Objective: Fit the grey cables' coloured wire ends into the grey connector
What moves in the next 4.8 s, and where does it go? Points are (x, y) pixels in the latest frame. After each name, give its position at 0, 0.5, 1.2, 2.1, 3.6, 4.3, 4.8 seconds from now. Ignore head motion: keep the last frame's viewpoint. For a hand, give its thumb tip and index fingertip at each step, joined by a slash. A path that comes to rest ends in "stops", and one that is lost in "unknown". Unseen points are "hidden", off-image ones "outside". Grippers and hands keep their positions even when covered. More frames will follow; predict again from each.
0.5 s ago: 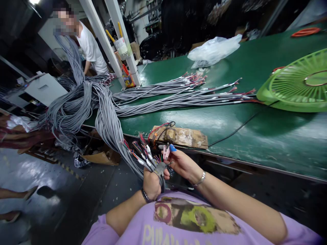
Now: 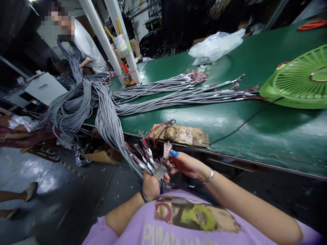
bundle of grey cables with coloured wire ends: (151, 167) (159, 171) (153, 172) (150, 167) (153, 164) stops
left hand: (164, 165)/(168, 174) (174, 177)/(172, 185) (166, 173)/(169, 181) (164, 165)/(167, 172) stops
right hand: (169, 152)/(167, 160) (167, 167)/(168, 170) (163, 169)/(166, 173) (170, 155)/(170, 162) unknown

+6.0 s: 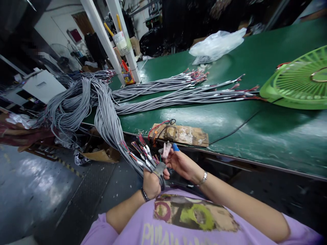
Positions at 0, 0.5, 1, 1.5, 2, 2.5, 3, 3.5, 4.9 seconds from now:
bundle of grey cables with coloured wire ends: (150, 163) (146, 169) (146, 168) (146, 164) (146, 165) (145, 167) (156, 176) (156, 175) (138, 168)
left hand: (164, 163)/(167, 172) (163, 167)/(165, 170) (163, 169)/(163, 167) (164, 166)/(165, 166) (164, 167)/(165, 167) (159, 168)/(163, 169) (175, 184)/(174, 180) (174, 184)/(173, 178) (150, 170)/(150, 174)
right hand: (172, 146)/(165, 155) (166, 164)/(170, 167) (170, 146)/(166, 152) (170, 143)/(165, 152) (172, 142)/(164, 150) (179, 156)/(176, 159) (164, 172)/(172, 176) (162, 173)/(165, 176) (162, 172)/(162, 178)

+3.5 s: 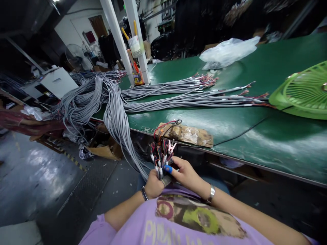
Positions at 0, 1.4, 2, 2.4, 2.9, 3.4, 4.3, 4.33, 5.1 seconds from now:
bundle of grey cables with coloured wire ends: (160, 169) (143, 161) (137, 155) (142, 158) (150, 162) (148, 163) (152, 165) stops
left hand: (177, 178)/(176, 173) (155, 163)/(154, 168) (149, 152)/(149, 156) (155, 157)/(154, 168) (165, 165)/(167, 162) (163, 164)/(166, 168) (166, 165)/(166, 174) (165, 164)/(166, 174) (166, 162)/(167, 171)
right hand: (166, 167)/(168, 170) (165, 166)/(165, 172) (159, 175)/(161, 178) (160, 172)/(166, 178) (160, 179)/(169, 182) (162, 183)/(163, 182) (166, 163)/(168, 166) (166, 162)/(168, 166) (165, 159)/(168, 162)

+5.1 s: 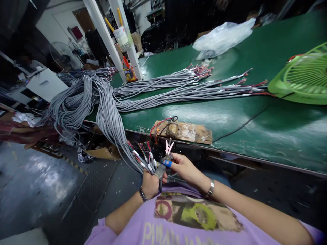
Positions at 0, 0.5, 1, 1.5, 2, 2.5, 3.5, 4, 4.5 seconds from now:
bundle of grey cables with coloured wire ends: (151, 167) (148, 167) (146, 165) (147, 160) (154, 157) (152, 161) (154, 160) (150, 163) (152, 158)
left hand: (164, 164)/(165, 173) (161, 163)/(164, 172) (159, 161)/(161, 170) (161, 161)/(159, 167) (167, 160)/(165, 162) (167, 164)/(165, 168) (169, 160)/(167, 166) (165, 161)/(165, 168) (165, 156)/(165, 163)
right hand: (162, 162)/(166, 164) (163, 162)/(165, 164) (163, 164)/(167, 166) (176, 145)/(173, 153) (171, 140)/(167, 146) (174, 140)/(165, 147) (170, 141)/(167, 146) (170, 145)/(167, 150) (170, 143)/(167, 146)

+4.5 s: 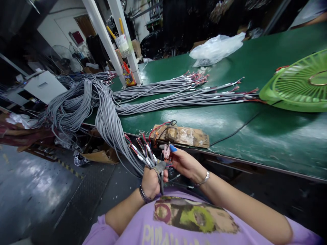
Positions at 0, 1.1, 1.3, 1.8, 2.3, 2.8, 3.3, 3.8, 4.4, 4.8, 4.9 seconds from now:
bundle of grey cables with coloured wire ends: (151, 162) (150, 162) (151, 162) (148, 171) (153, 172) (147, 168) (152, 164) (151, 168) (150, 163) (148, 168) (148, 169)
left hand: (164, 160)/(164, 167) (163, 159)/(163, 166) (163, 160)/(164, 168) (162, 167)/(162, 174) (168, 173)/(168, 179) (162, 165)/(163, 173) (167, 163)/(167, 170) (166, 167)/(166, 175) (164, 162)/(164, 167) (163, 166)/(163, 172) (163, 167)/(163, 173)
right hand: (169, 146)/(165, 150) (170, 144)/(165, 149) (170, 143)/(165, 148) (168, 169)/(166, 170) (165, 169)/(167, 172) (170, 160)/(170, 166) (170, 145)/(167, 152) (173, 143)/(167, 152) (170, 144)/(165, 149) (170, 154)/(167, 161) (169, 160)/(167, 165)

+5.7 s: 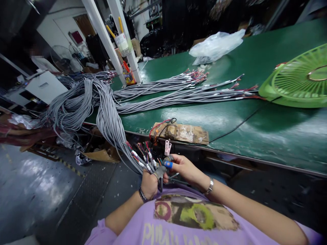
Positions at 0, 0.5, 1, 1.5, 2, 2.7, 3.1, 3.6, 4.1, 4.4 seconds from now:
bundle of grey cables with coloured wire ends: (151, 167) (145, 164) (152, 159) (151, 161) (152, 161) (149, 164) (152, 165) (152, 165) (149, 165) (146, 165)
left hand: (164, 166)/(165, 172) (160, 161)/(161, 167) (166, 159)/(167, 165) (166, 160)/(167, 165) (167, 160)/(167, 166) (165, 161)/(166, 168) (167, 163)/(168, 170) (167, 165)/(167, 173) (162, 163)/(163, 170) (160, 161)/(161, 168)
right hand: (165, 164)/(167, 166) (170, 154)/(170, 160) (172, 142)/(168, 151) (170, 141)/(166, 147) (171, 140)/(166, 147) (171, 148)/(166, 154) (166, 159)/(166, 164) (166, 157)/(169, 160) (164, 160)/(165, 164) (164, 158)/(167, 164)

